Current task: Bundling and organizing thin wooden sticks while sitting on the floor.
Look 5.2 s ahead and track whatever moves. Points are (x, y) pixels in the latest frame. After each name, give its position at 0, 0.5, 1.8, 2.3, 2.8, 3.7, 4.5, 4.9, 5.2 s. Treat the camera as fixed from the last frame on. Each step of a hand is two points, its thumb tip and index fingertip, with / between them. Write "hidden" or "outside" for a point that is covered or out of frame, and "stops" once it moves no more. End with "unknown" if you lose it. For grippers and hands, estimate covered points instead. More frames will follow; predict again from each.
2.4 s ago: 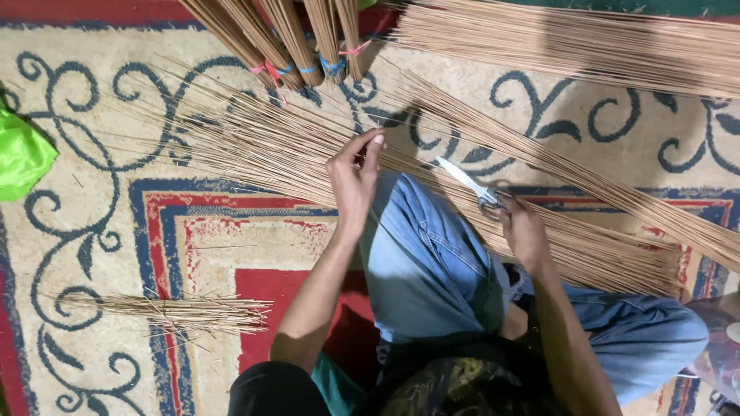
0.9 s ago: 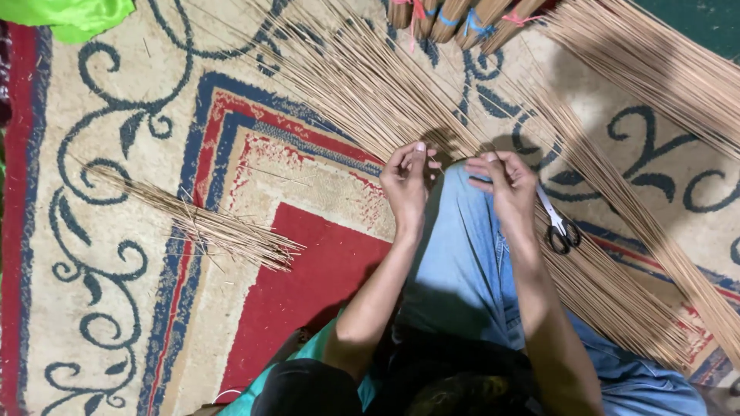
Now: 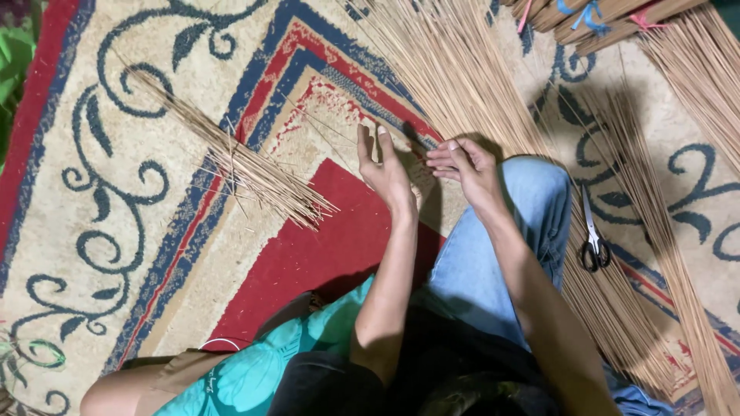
slim bundle of long sticks: (659, 231) (659, 231) (659, 231) (659, 231) (659, 231) (624, 261) (631, 271) (634, 272) (663, 288)
single thin stick: hidden hidden hidden (654, 343) (693, 327) hidden hidden hidden hidden
left hand: (385, 128)/(360, 125) (537, 157)/(529, 137) (571, 273)/(584, 267) (623, 298)/(602, 284) (668, 284)/(648, 270) (663, 228)/(648, 220) (631, 234)/(662, 225) (621, 225)/(636, 220) (627, 250)/(665, 234)
right hand: (450, 143)/(438, 147) (613, 207)/(600, 200) (602, 314)/(611, 311) (657, 350)/(660, 350) (692, 342)/(690, 345) (683, 297)/(681, 287) (653, 291)/(686, 275) (651, 287)/(663, 278) (658, 297)/(690, 293)

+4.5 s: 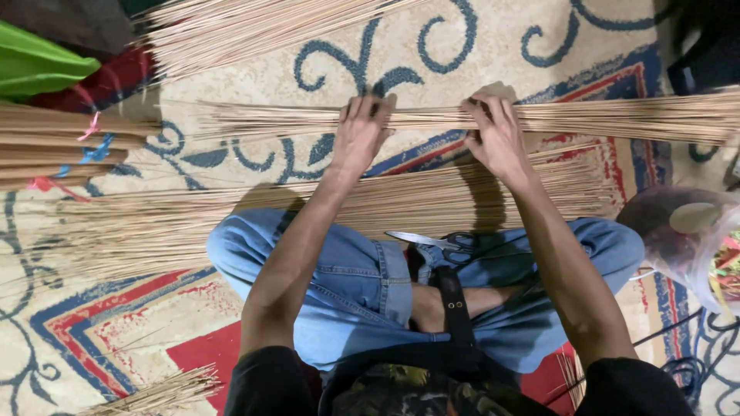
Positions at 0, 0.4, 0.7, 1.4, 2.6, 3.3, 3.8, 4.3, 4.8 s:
slim bundle of long sticks: (474, 118) (470, 118) (483, 117) (497, 125) (497, 125) (478, 119) (458, 117) stops
left hand: (390, 134)/(390, 106) (381, 132)/(382, 117) (389, 157)/(381, 123) (401, 219)/(392, 200) (407, 178)/(402, 177) (397, 133)/(390, 133) (371, 118)/(367, 115) (349, 111)/(342, 104) (355, 116)/(337, 95)
right hand: (469, 140)/(464, 106) (472, 134)/(467, 119) (474, 143)/(483, 114) (447, 214)/(445, 213) (450, 167)/(449, 167) (475, 131)/(476, 128) (483, 122)/(475, 118) stops

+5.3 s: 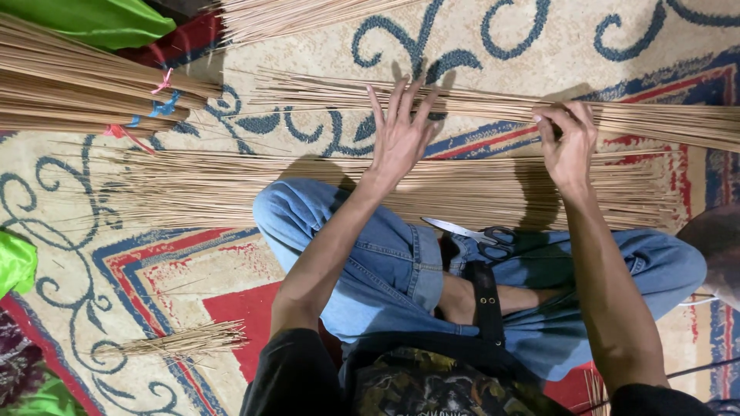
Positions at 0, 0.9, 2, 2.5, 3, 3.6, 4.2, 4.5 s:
thick bundle of pale sticks: (312, 14) (312, 14) (312, 14) (312, 14) outside outside outside outside
single thin stick: hidden (484, 112) outside hidden hidden hidden hidden hidden
left hand: (438, 123)/(435, 86) (448, 119)/(438, 112) outside outside outside (405, 2)/outside outside outside
right hand: (541, 115)/(536, 109) (504, 108)/(499, 107) outside outside outside outside outside outside

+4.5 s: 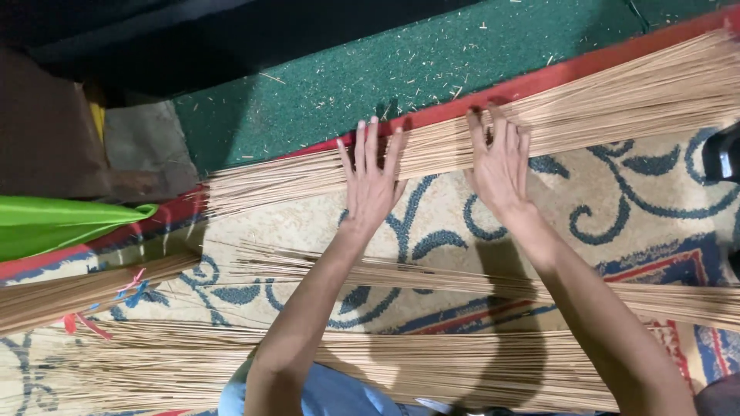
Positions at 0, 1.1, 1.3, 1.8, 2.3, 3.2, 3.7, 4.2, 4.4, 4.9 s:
thick bundle of pale sticks: (457, 141) (446, 166) (450, 169) (460, 158) (462, 171) (452, 158) (460, 161) stops
left hand: (403, 173)/(400, 127) (384, 195)/(370, 168) (379, 199)/(367, 184) (371, 195)/(364, 183) (388, 202)/(381, 181) (375, 177)/(363, 156) (402, 202)/(376, 152) (419, 199)/(402, 159) (420, 199)/(411, 166) (408, 197)/(396, 174)
right hand: (473, 167)/(471, 111) (455, 163)/(441, 152) (456, 186)/(455, 159) (477, 170)/(479, 157) (486, 180)/(471, 150) (475, 171)/(475, 135) (463, 190)/(462, 147) (465, 184)/(465, 183) (459, 184)/(459, 178) (464, 183)/(467, 181)

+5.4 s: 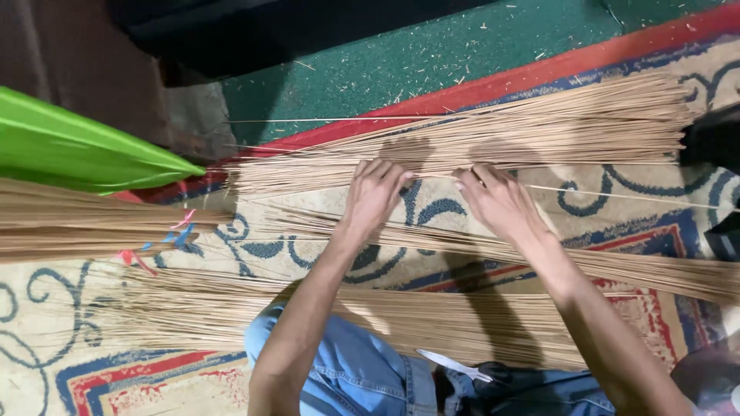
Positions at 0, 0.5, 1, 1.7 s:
single thin stick: (486, 181) (514, 268) (508, 287) hidden
left hand: (410, 179)/(404, 183) (454, 260)/(441, 257) (451, 286)/(439, 284) (455, 252)/(451, 250)
right hand: (462, 185)/(466, 183) (488, 261)/(488, 262) (502, 288)/(503, 286) (513, 260)/(512, 258)

